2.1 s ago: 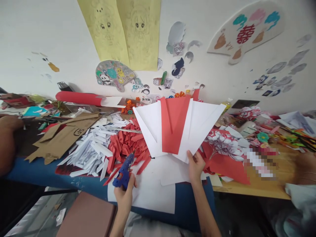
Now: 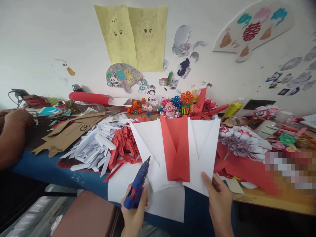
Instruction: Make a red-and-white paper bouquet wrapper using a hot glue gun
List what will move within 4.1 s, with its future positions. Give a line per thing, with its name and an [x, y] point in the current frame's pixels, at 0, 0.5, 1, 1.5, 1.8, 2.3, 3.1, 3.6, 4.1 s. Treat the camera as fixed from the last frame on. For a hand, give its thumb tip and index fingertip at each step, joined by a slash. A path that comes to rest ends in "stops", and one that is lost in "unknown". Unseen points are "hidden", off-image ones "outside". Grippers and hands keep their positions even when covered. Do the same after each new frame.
blue hot glue gun: [137, 185] [129, 185] [126, 182] [122, 181] [122, 182] [119, 191] [106, 225] [120, 215] [138, 208]
red-and-white folded paper wrapper: [176, 149] [176, 156] [175, 155] [176, 155] [175, 155] [185, 147] [197, 114] [165, 131] [165, 131]
left hand: [147, 185]/[144, 186] [139, 190]/[139, 188] [131, 192]/[135, 192] [126, 191]/[128, 192] [125, 193]/[127, 195] [127, 197]/[131, 196] [115, 233]/[121, 224] [130, 222]/[129, 218] [146, 217]/[149, 212]
right hand: [203, 173]/[203, 169] [208, 172]/[208, 176] [181, 180]/[177, 175] [166, 187]/[161, 177] [171, 184]/[165, 173] [193, 171]/[188, 176] [192, 158]/[195, 146] [178, 154]/[176, 147] [213, 172]/[216, 179]

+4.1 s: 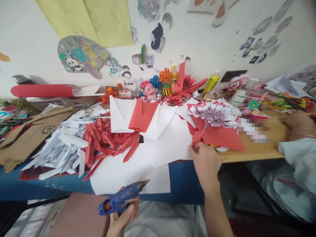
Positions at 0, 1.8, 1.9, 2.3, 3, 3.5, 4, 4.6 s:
blue hot glue gun: [121, 199] [137, 200] [143, 200] [153, 203] [152, 203] [151, 194] [154, 169] [159, 161]
small folded red paper piece: [197, 138] [169, 155] [171, 166] [170, 174] [165, 172] [160, 166] [159, 147] [161, 144]
left hand: [131, 203]/[133, 198] [142, 192]/[141, 187] [143, 196]/[145, 188] [145, 194]/[153, 187] [143, 194]/[152, 188] [142, 192]/[150, 182] [145, 174]/[150, 165] [154, 166]/[154, 157]
right hand: [193, 147]/[196, 151] [183, 150]/[180, 152] [182, 152]/[179, 157] [174, 156]/[175, 164] [169, 156]/[170, 166] [165, 158]/[165, 160] [165, 142]/[162, 141] [167, 138]/[160, 137]

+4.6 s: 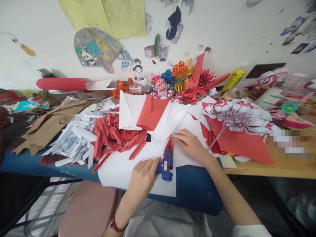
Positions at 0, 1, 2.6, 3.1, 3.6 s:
blue hot glue gun: [166, 165] [168, 163] hidden [92, 196] [92, 196]
small folded red paper piece: [169, 145] [169, 144] hidden [83, 196] [83, 196]

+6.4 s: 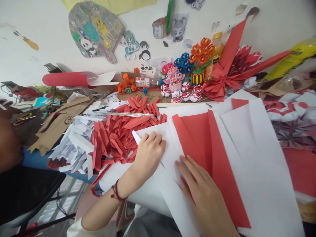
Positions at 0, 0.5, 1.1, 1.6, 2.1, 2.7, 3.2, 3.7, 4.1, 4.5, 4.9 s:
left hand: [162, 144]/[161, 147] [165, 143]/[162, 147] [162, 136]/[159, 140] [165, 142]/[162, 144] [166, 141]/[162, 145] [163, 140]/[162, 143] [164, 138]/[161, 140] [166, 140]/[161, 144] [165, 140]/[162, 143] [164, 132]/[163, 133] [165, 141]/[162, 141]

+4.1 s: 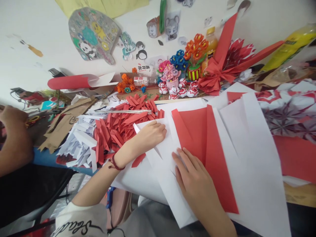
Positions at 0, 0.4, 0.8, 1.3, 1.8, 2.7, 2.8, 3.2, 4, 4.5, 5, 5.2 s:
left hand: [163, 134]/[160, 137] [160, 125]/[159, 126] [162, 135]/[160, 135] [163, 133]/[160, 136] [164, 132]/[162, 135] [158, 122]/[156, 125] [163, 135]/[161, 137] [179, 187]/[178, 190] [162, 141]/[163, 140] [164, 133]/[163, 137] stops
right hand: [179, 167]/[174, 154] [179, 167]/[173, 154] [178, 167]/[172, 154] [177, 167]/[173, 155] [178, 168]/[174, 155] [178, 168]/[173, 156] [178, 167]/[173, 156] [180, 183]/[178, 192] [170, 168]/[168, 168] [171, 167]/[167, 160] stops

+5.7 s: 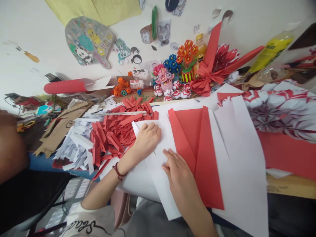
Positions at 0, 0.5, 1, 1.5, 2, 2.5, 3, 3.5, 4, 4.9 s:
left hand: [158, 134]/[157, 137] [154, 133]/[157, 135] [155, 134]/[158, 133] [155, 129]/[156, 131] [158, 135]/[155, 139] [161, 140]/[158, 143] [163, 140]/[161, 142] [163, 140]/[161, 142] [156, 132]/[154, 134] [159, 132]/[157, 136]
right hand: [166, 164]/[161, 155] [166, 165]/[161, 156] [167, 165]/[162, 155] [168, 165]/[161, 155] [167, 165]/[161, 156] [167, 165]/[162, 154] [167, 166]/[162, 157] [168, 166]/[163, 156] [167, 165]/[163, 153] [180, 148]/[176, 142]

